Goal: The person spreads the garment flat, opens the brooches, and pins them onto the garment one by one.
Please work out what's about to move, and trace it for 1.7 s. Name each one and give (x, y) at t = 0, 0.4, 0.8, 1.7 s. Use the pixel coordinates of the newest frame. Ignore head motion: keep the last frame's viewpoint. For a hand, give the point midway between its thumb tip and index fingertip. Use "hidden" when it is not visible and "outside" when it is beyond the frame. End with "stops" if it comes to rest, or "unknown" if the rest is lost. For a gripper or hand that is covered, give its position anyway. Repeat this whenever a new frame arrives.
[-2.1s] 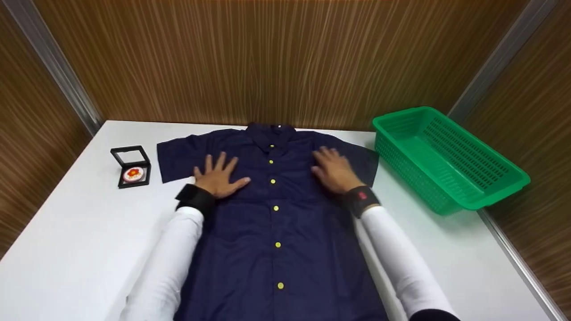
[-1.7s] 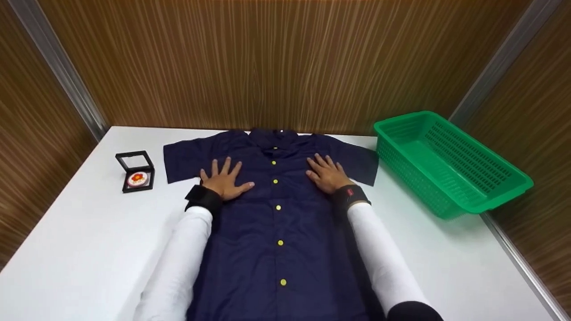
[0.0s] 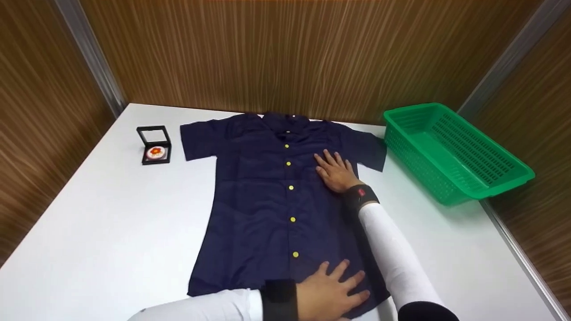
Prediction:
left hand: (363, 307) (377, 317) (380, 318) unknown

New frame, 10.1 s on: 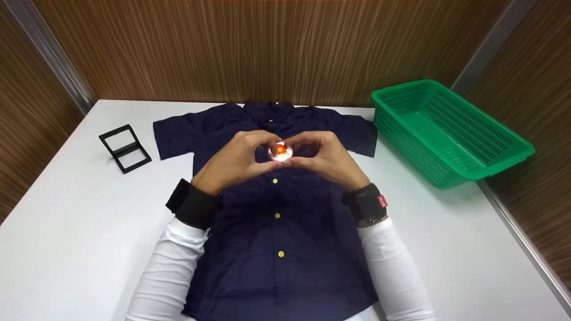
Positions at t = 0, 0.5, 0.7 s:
round white brooch with red flower: (280, 152) (299, 138) hidden
left hand: (288, 152) (307, 143) unknown
right hand: (289, 150) (308, 138) unknown

